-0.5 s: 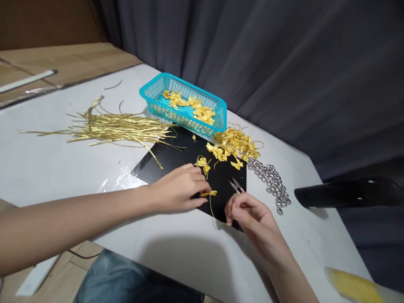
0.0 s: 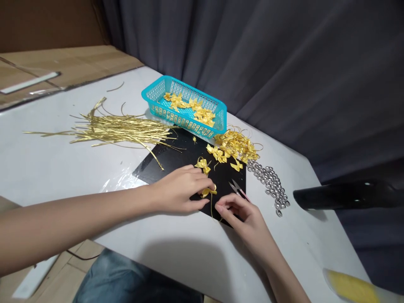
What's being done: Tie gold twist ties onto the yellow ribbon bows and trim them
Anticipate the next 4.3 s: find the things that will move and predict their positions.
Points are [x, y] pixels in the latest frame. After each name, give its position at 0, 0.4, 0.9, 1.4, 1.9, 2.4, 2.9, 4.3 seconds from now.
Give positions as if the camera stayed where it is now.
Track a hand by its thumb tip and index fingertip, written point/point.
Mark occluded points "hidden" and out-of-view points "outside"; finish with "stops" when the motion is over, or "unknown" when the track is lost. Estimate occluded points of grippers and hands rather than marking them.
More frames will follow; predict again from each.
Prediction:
gold twist tie: hidden hidden hidden [175, 137] [181, 127] [210, 201] [199, 214] [235, 209]
left hand: [209, 200]/[213, 192] [206, 186]/[209, 186] [177, 143]/[175, 143] [168, 139]/[166, 140] [175, 133]/[173, 132] [205, 179]/[214, 179] [211, 207]/[221, 204] [225, 215]/[228, 209]
right hand: [217, 204]/[216, 209] [220, 203]/[217, 205] [218, 202]/[216, 205] [217, 205]/[215, 207] [217, 206]/[215, 208] [232, 196]/[220, 199] [211, 214]/[211, 219] [257, 197]/[262, 199]

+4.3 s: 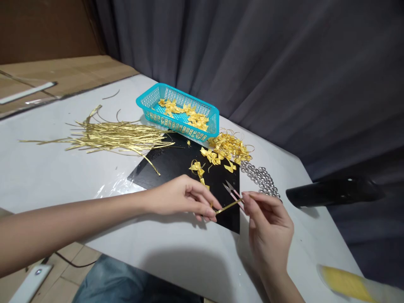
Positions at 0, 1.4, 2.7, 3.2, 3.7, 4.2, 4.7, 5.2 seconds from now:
gold twist tie: [226, 208] [204, 245] [205, 223] stops
left hand: [216, 214]/[220, 209] [203, 238]/[198, 216] [203, 205]/[204, 208] [199, 208]/[202, 210] [199, 210]/[203, 213] [201, 210]/[203, 214] [204, 207]/[204, 211] [201, 207]/[204, 212]
right hand: [246, 196]/[251, 198] [218, 233]/[204, 225] [210, 210]/[209, 209] [208, 214]/[206, 208] [207, 214]/[205, 214] [209, 212]/[207, 214] [210, 209]/[209, 205] [210, 210]/[208, 209]

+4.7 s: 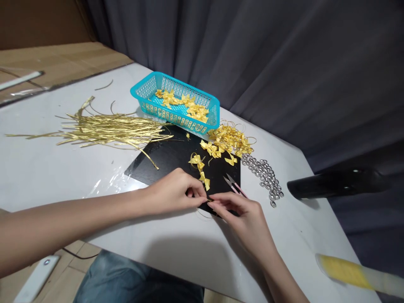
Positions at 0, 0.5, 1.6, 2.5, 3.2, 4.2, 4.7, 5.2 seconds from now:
yellow ribbon bow with gold string: [205, 181] [205, 181] [205, 181] [205, 181] [208, 179] [207, 189] [206, 197] [203, 199]
gold twist tie: [205, 216] [204, 217] [204, 220] [224, 201] [194, 228] [231, 206] [226, 209] [208, 212]
left hand: [204, 201]/[204, 204] [201, 201]/[204, 206] [201, 202]/[205, 207] [203, 172]/[201, 176] [206, 177]/[204, 179] [215, 189]/[204, 176] [205, 197]/[205, 188] [202, 196]/[200, 191]
right hand: [211, 203]/[209, 199] [210, 204]/[208, 203] [212, 204]/[208, 207] [226, 195]/[226, 198] [202, 214]/[203, 216] [236, 192]/[233, 194] [231, 193]/[230, 197] [216, 206]/[216, 214]

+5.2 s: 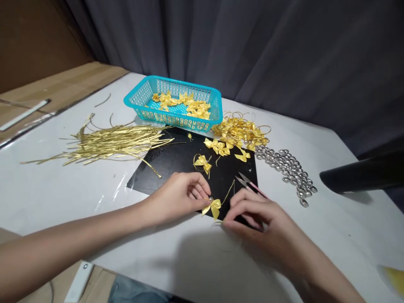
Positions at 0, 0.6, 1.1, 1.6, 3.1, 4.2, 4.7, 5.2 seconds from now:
yellow ribbon bow with gold string: [213, 206] [212, 207] [212, 207] [211, 206] [213, 203] [217, 181] [207, 166] [221, 191]
gold twist tie: [218, 223] [210, 223] [210, 223] [210, 224] [216, 224] [219, 197] [201, 158] [220, 186]
left hand: [210, 203]/[208, 198] [210, 203]/[209, 203] [209, 205]/[210, 201] [205, 207]/[205, 200] [206, 203]/[199, 196] [214, 179]/[187, 179] [205, 165]/[184, 168] [219, 186]/[195, 186]
right hand: [228, 216]/[229, 225] [217, 206]/[216, 214] [216, 205]/[215, 212] [215, 205]/[213, 211] [261, 193]/[260, 196] [213, 216]/[209, 220] [254, 196]/[247, 195] [239, 208]/[235, 206]

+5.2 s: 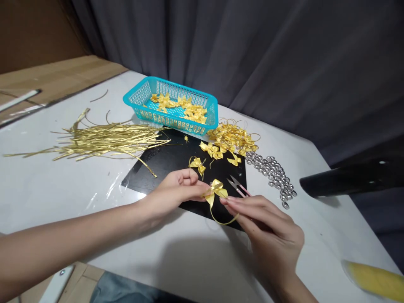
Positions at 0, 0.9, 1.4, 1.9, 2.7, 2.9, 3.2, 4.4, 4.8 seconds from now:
yellow ribbon bow with gold string: [215, 191] [215, 191] [215, 191] [215, 192] [214, 192] [214, 192] [215, 193] [214, 199] [214, 201]
gold twist tie: [215, 187] [215, 187] [216, 188] [216, 188] [216, 202] [215, 198] [215, 190] [212, 194] [212, 192]
left hand: [213, 187]/[191, 186] [215, 188]/[190, 188] [215, 188]/[190, 188] [215, 189]/[190, 189] [213, 191]/[189, 189] [214, 190]/[191, 191] [214, 190]/[190, 189] [218, 197]/[222, 191] [221, 200]/[224, 192]
right hand: [230, 208]/[228, 204] [230, 205]/[226, 203] [230, 205]/[228, 203] [229, 202]/[228, 199] [229, 200]/[223, 201] [230, 201]/[223, 201] [231, 200]/[223, 198] [231, 199]/[224, 199] [230, 199]/[225, 200]

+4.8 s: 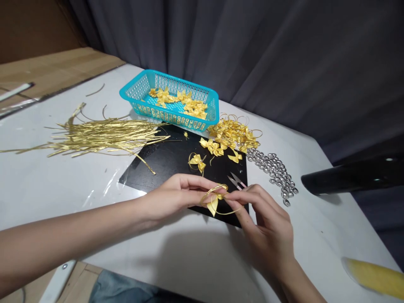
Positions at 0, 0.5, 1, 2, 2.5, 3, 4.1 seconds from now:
left hand: [221, 198]/[225, 190] [222, 201]/[225, 193] [222, 203]/[225, 195] [221, 205]/[229, 198] [221, 203]/[227, 197] stops

